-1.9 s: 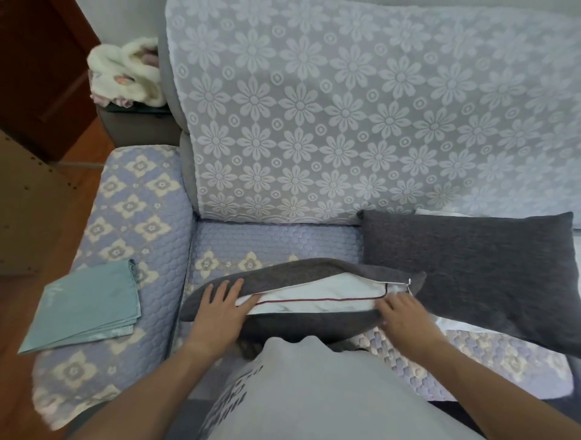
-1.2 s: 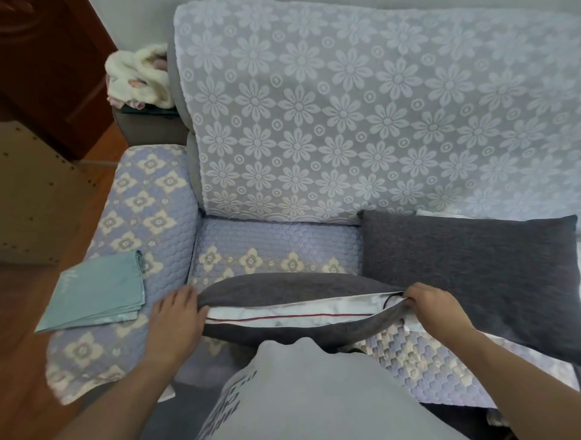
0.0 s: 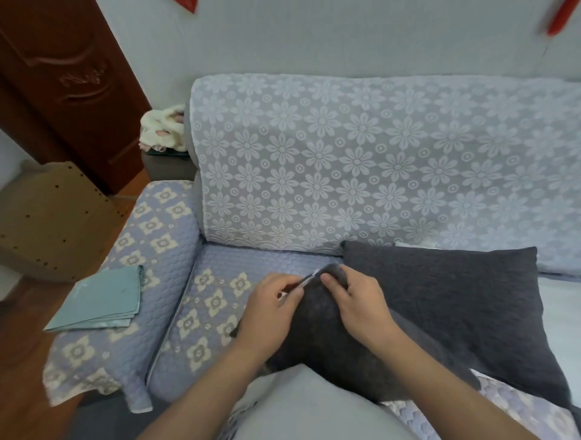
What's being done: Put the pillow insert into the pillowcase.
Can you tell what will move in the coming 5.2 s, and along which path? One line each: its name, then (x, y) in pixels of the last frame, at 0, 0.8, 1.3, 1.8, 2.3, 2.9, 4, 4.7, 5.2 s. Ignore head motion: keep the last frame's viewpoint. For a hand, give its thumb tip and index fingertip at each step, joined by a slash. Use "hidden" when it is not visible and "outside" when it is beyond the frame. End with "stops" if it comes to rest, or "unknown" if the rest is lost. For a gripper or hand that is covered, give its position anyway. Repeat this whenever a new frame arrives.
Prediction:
dark gray pillow: (331, 340) (329, 353) (327, 350) (324, 347) (323, 340) (332, 334) (353, 346) (359, 351) (350, 333)
left hand: (301, 288)/(305, 286) (321, 286)/(323, 311) (307, 306)/(305, 309) (307, 302)/(314, 298) (291, 307)/(297, 297) (298, 299)/(301, 297) (325, 317)/(312, 307) (341, 322)/(351, 322) (323, 297)/(314, 298)
right hand: (324, 273)/(326, 284) (331, 300)/(324, 295) (326, 307)/(319, 304) (322, 302)/(320, 301) (326, 296)/(325, 301) (354, 275)/(351, 282) (356, 280)/(356, 278) (369, 310)/(374, 316) (365, 277)/(368, 286)

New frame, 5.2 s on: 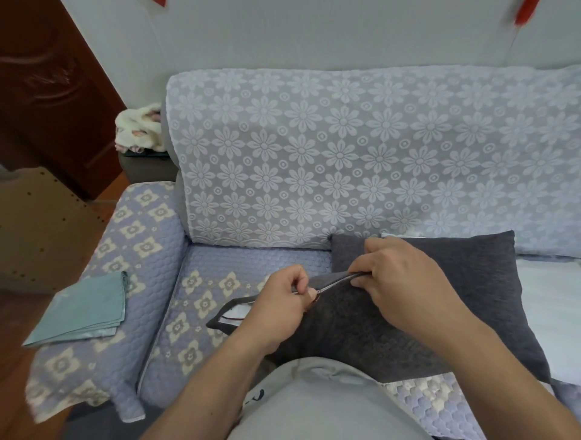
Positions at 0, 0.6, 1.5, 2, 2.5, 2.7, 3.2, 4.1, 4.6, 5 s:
dark gray pillow: (338, 327) (335, 325) (346, 331) (284, 302) (254, 297) (254, 300) (254, 306) (256, 299) (271, 302) (282, 302)
left hand: (309, 292)/(300, 294) (319, 308)/(324, 305) (335, 361)/(348, 326) (218, 308)/(221, 301) (282, 339)/(289, 316) (281, 341)/(282, 325) (300, 315)/(299, 313) (287, 302)/(284, 308) (268, 304)/(265, 310) (254, 294)/(252, 300)
right hand: (350, 271)/(353, 279) (361, 306)/(363, 294) (393, 320)/(400, 334) (352, 296)/(354, 310) (292, 294)/(295, 305) (294, 294)/(299, 303) (302, 304)/(297, 297) (298, 301)/(298, 307) (313, 301)/(311, 305) (335, 299)/(333, 303)

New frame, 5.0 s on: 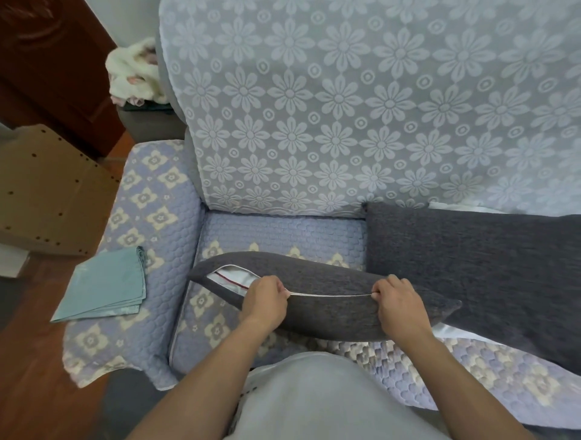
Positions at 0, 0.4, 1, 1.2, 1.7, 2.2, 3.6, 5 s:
dark gray pillow: (318, 297) (322, 298) (319, 302) (324, 301) (315, 300) (315, 304) (287, 305) (278, 265)
left hand: (285, 288)/(283, 295) (294, 291)/(288, 298) (274, 289)/(269, 290) (239, 277)/(235, 278) (208, 273)/(205, 281) (228, 304)/(232, 267) (227, 277)/(213, 269) (236, 267)/(232, 246)
right hand: (381, 294)/(379, 298) (302, 310)/(302, 295) (307, 333)/(298, 313) (321, 330)/(311, 308) (307, 314)/(302, 291) (364, 331)/(374, 281) (316, 293)/(337, 277) (277, 260)/(282, 245)

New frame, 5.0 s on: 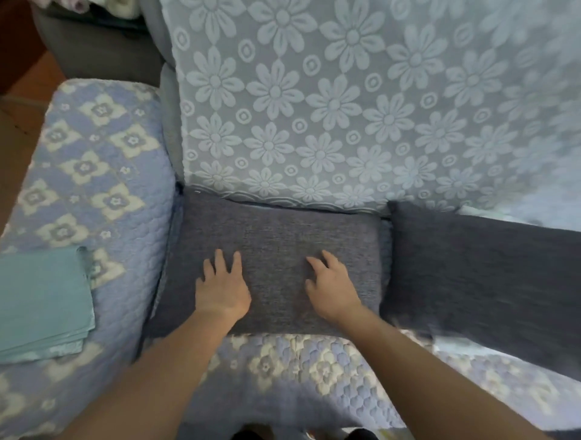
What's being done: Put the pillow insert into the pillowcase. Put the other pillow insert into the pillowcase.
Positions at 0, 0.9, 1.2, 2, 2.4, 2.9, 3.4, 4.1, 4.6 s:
dark gray pillow: (277, 268) (264, 307) stops
dark gray pillow: (499, 286) (463, 288) (358, 259) (313, 250) (242, 227) stops
light teal pillowcase: (41, 302) (41, 302) (41, 302) (41, 302) (22, 302) outside hidden hidden outside
left hand: (246, 282)/(236, 251) (462, 240)/(435, 252) (325, 189)/(273, 213) (47, 334)/(63, 338) (57, 319)/(66, 319) unknown
right hand: (307, 276)/(310, 254) outside (563, 255)/(545, 264) (202, 264)/(215, 231) (224, 275)/(225, 245) (282, 333)/(278, 297) unknown

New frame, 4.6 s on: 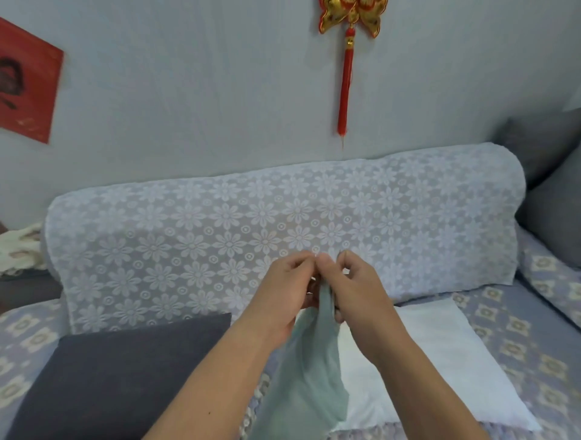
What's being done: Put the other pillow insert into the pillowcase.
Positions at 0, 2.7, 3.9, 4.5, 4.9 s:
light teal pillowcase: (307, 377) (438, 344) (467, 277) (436, 414) (451, 388)
left hand: (322, 264)/(326, 282) (391, 402)/(363, 374) (364, 212)/(363, 208) outside (465, 425)/(420, 373)
right hand: (318, 250)/(333, 279) (444, 311)/(436, 305) (539, 239)/(522, 221) (498, 416)/(500, 426) (481, 372)/(464, 372)

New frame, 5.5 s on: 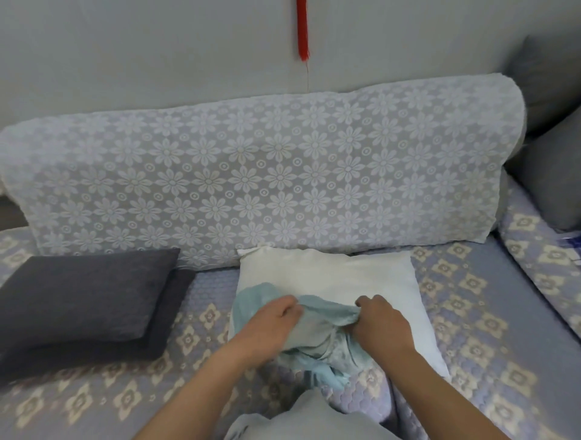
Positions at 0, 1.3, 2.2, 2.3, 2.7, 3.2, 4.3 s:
light teal pillowcase: (313, 334) (311, 306) (299, 310) (290, 315) (298, 335) (246, 346) (317, 307)
left hand: (304, 306)/(301, 312) (276, 264)/(277, 274) (250, 280)/(263, 287) (240, 273)/(262, 267) (269, 314)/(267, 306) (225, 311)/(222, 308) (294, 284)/(303, 283)
right hand: (351, 315)/(358, 313) (361, 269)/(340, 269) (337, 269)/(325, 266) (296, 304)/(300, 284) (339, 294)/(321, 288) (284, 329)/(269, 323) (380, 276)/(387, 278)

